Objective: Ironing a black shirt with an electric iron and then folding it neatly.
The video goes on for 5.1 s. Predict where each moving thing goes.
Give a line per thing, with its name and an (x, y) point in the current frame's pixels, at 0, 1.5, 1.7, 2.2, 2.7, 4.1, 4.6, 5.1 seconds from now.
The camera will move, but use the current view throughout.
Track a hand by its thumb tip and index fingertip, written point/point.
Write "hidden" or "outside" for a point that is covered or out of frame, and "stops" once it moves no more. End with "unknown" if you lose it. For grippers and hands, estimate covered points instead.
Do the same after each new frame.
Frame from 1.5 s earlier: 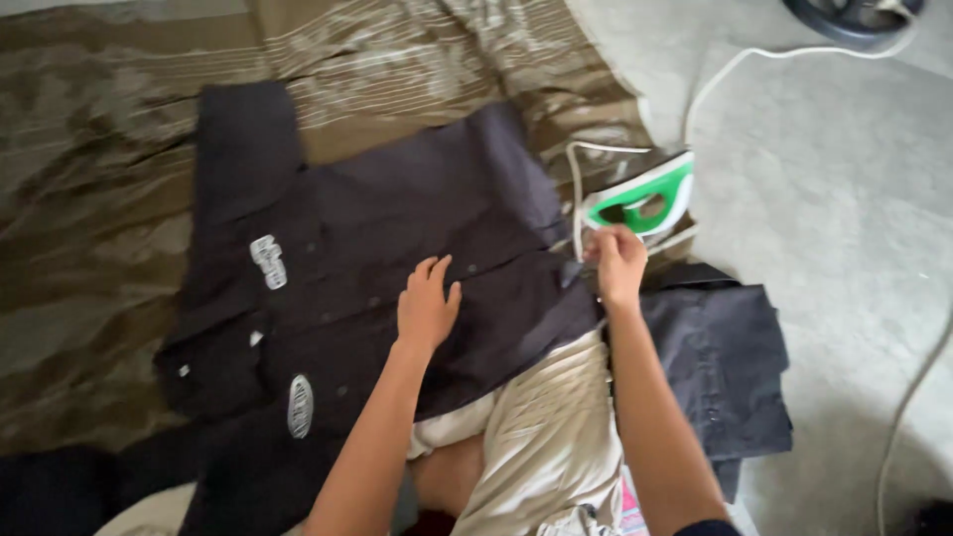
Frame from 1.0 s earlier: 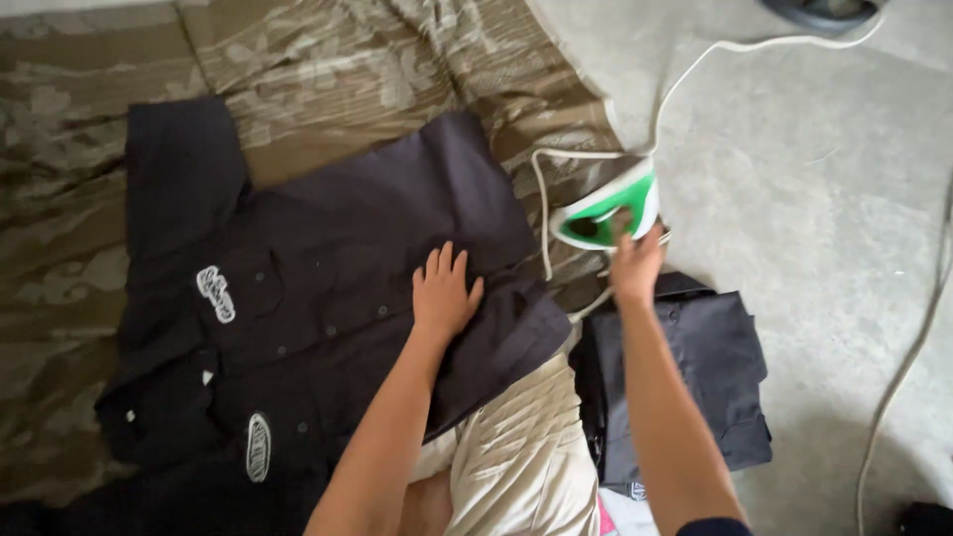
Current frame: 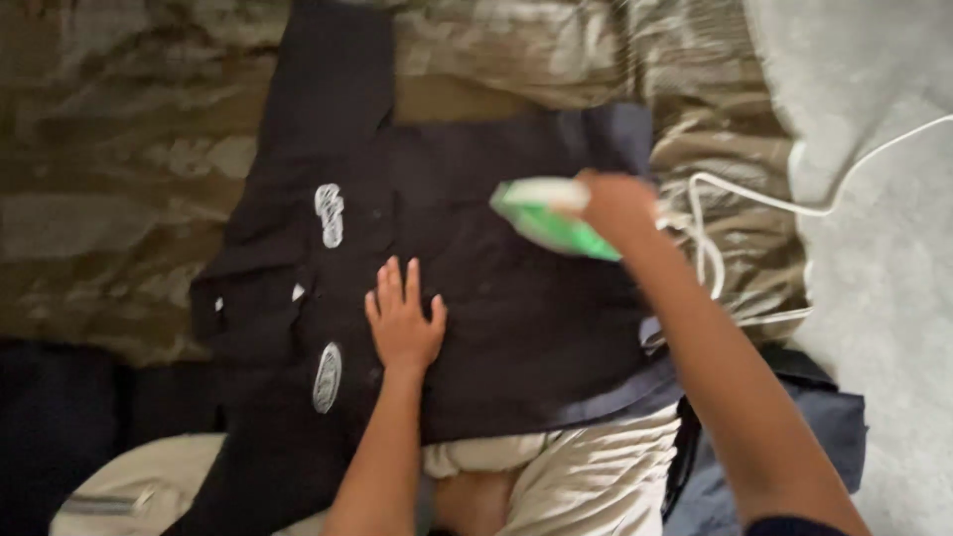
green and white electric iron: (573, 214) (587, 225) (583, 219) (565, 242) (599, 223) (559, 176) (547, 158) (627, 191)
right hand: (571, 203)/(591, 197) (582, 248)/(618, 229) (573, 225)/(608, 212) (551, 251)/(584, 232) (587, 223)/(632, 214) (538, 161)/(582, 161) (520, 140)/(569, 141) (613, 190)/(655, 190)

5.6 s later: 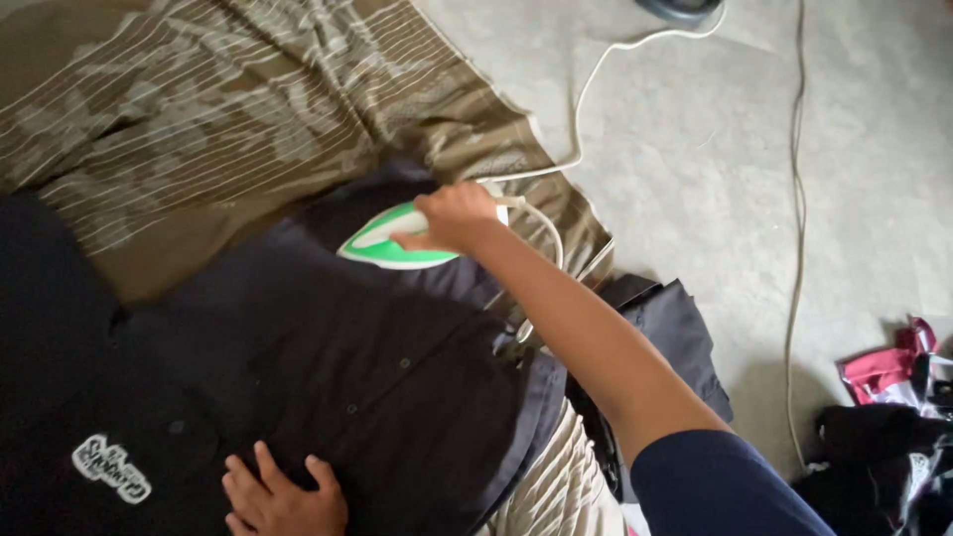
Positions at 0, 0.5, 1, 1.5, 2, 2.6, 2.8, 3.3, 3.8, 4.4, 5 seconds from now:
green and white electric iron: (417, 235) (396, 254) (396, 289) (383, 285) (388, 307) (345, 273) (356, 298) (338, 247) (273, 315) (235, 305) (378, 244)
right hand: (390, 241)/(434, 221) (364, 265)/(402, 237) (364, 316)/(399, 282) (349, 308)/(389, 280) (347, 331)/(387, 299) (309, 283)/(355, 252) (323, 318)/(365, 282) (301, 257)/(352, 223) (248, 344)/(284, 291) (178, 321)/(247, 273) (348, 250)/(387, 214)

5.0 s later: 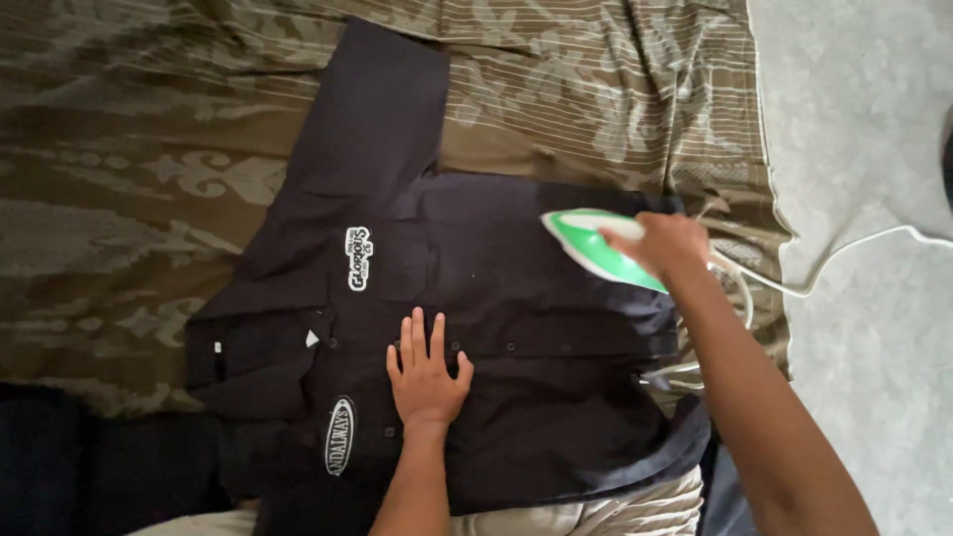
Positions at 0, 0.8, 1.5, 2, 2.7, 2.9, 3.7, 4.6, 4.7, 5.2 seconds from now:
green and white electric iron: (618, 247) (462, 218) (462, 214) (392, 254) (375, 255) (369, 239) (327, 246) (461, 267) (486, 274) (478, 307)
left hand: (459, 355)/(441, 315) (460, 356)/(440, 313) (461, 359)/(438, 316) (460, 354)/(435, 313) (357, 356)/(314, 322) (360, 353)/(318, 320) (359, 358)/(320, 324) (359, 358)/(322, 324) (361, 357)/(325, 323) (365, 363)/(328, 326)
right hand: (601, 236)/(636, 231) (431, 218)/(479, 203) (430, 189)/(480, 194) (364, 262)/(415, 246) (340, 253)/(400, 240) (325, 221)/(390, 226) (284, 246)/(352, 229) (447, 266)/(489, 255) (473, 278)/(514, 264) (454, 325)/(497, 305)

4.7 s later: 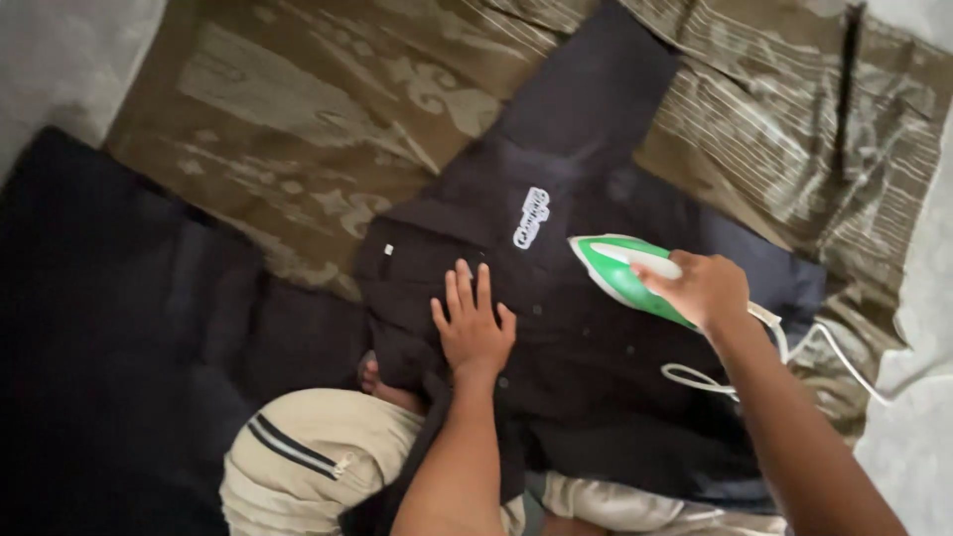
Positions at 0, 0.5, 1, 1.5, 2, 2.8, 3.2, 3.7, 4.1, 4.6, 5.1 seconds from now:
green and white electric iron: (643, 277) (626, 303) (750, 368) (771, 332) (784, 310) (549, 231) (508, 209) (461, 244) (440, 234) (417, 276) (404, 285)
black shirt with white patches: (581, 305) (581, 305) (581, 305) (581, 305) (581, 305) (581, 305) (581, 305) (557, 304) (548, 302) (556, 302) (567, 311)
left hand: (499, 308)/(484, 266) (498, 314)/(483, 269) (501, 311)/(487, 269) (502, 307)/(488, 268) (505, 307)/(489, 267) (498, 309)/(481, 264) (493, 302)/(475, 260) (473, 422)/(442, 419) (482, 446)/(446, 436) (484, 447)/(455, 431) (493, 429)/(464, 402)
right hand: (636, 276)/(670, 277) (604, 311)/(639, 308) (745, 371)/(768, 370) (774, 306)/(798, 333) (778, 288)/(805, 311) (544, 232)/(588, 231) (482, 208)/(532, 199) (439, 241)/(488, 225) (419, 233)/(469, 220) (400, 276)/(448, 260) (374, 279)/(427, 265)

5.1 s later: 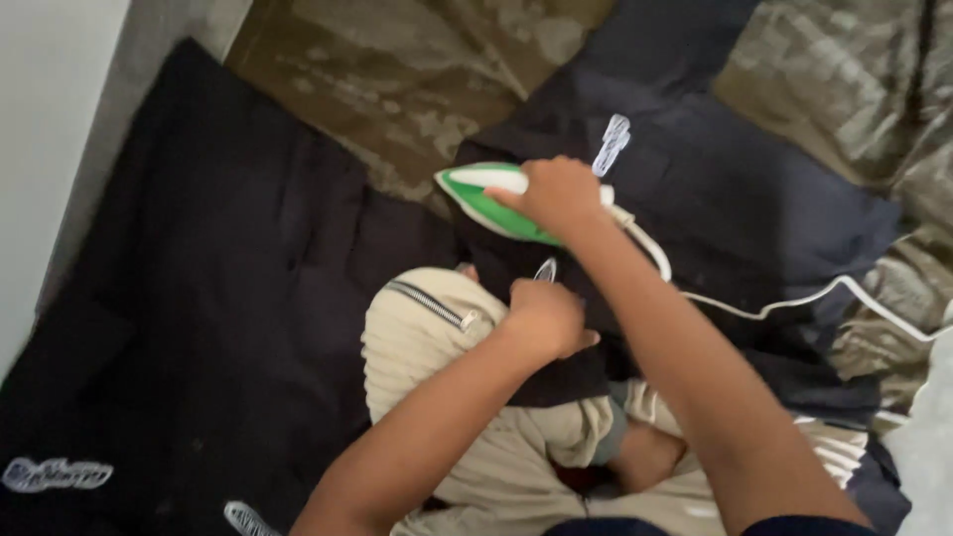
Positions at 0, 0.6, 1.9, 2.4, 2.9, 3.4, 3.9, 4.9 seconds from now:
green and white electric iron: (514, 201) (596, 181) (676, 89) (690, 46) (728, 23) (735, 8) outside outside
left hand: (598, 333)/(563, 315) (598, 313)/(550, 303) (549, 198)/(525, 166) (548, 205)/(525, 171) (548, 200)/(526, 166) (549, 199)/(526, 167) (549, 197)/(526, 165) (553, 200)/(546, 173)
right hand: (490, 191)/(532, 185) (568, 147)/(612, 162) (657, 78)/(699, 80) (677, 7)/(722, 21) outside/(773, 1) outside outside outside

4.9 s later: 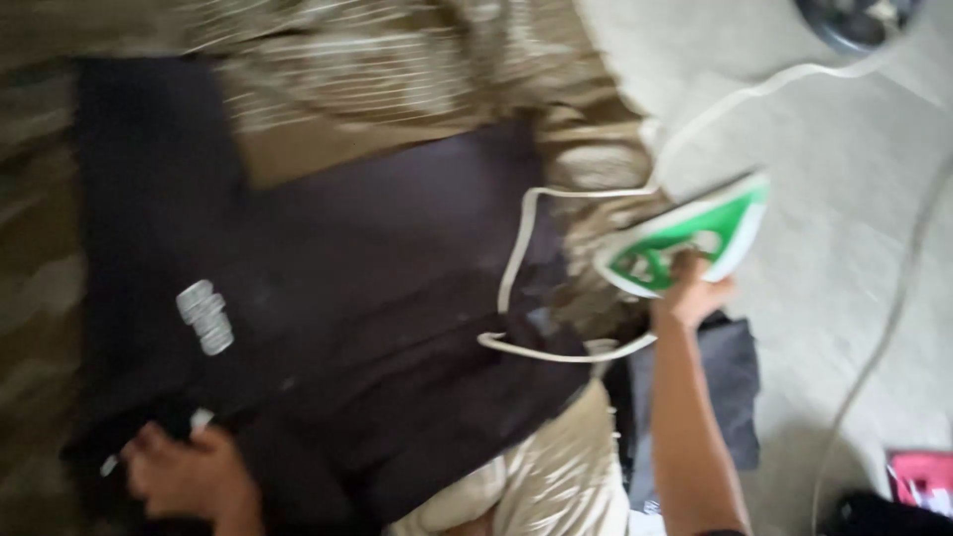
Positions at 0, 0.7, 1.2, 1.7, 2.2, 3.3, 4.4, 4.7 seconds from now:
green and white electric iron: (685, 243) (640, 245) stops
black shirt with white patches: (328, 320) (328, 320) (332, 320) (326, 349) outside outside stops
brown patterned cloth: (328, 97) (328, 97) (328, 97) (328, 97) (328, 97) (328, 97) (280, 249) (295, 267)
left hand: (190, 431)/(147, 430) (209, 443)/(158, 438) (164, 448)/(97, 457) (46, 480)/(32, 469) outside outside (245, 506)/(244, 485) outside/(244, 522)
right hand: (692, 255)/(705, 260) (634, 343)/(682, 318) (377, 493)/(377, 478) (390, 489)/(383, 488) outside outside (428, 399)/(433, 385) (441, 395)/(456, 376)

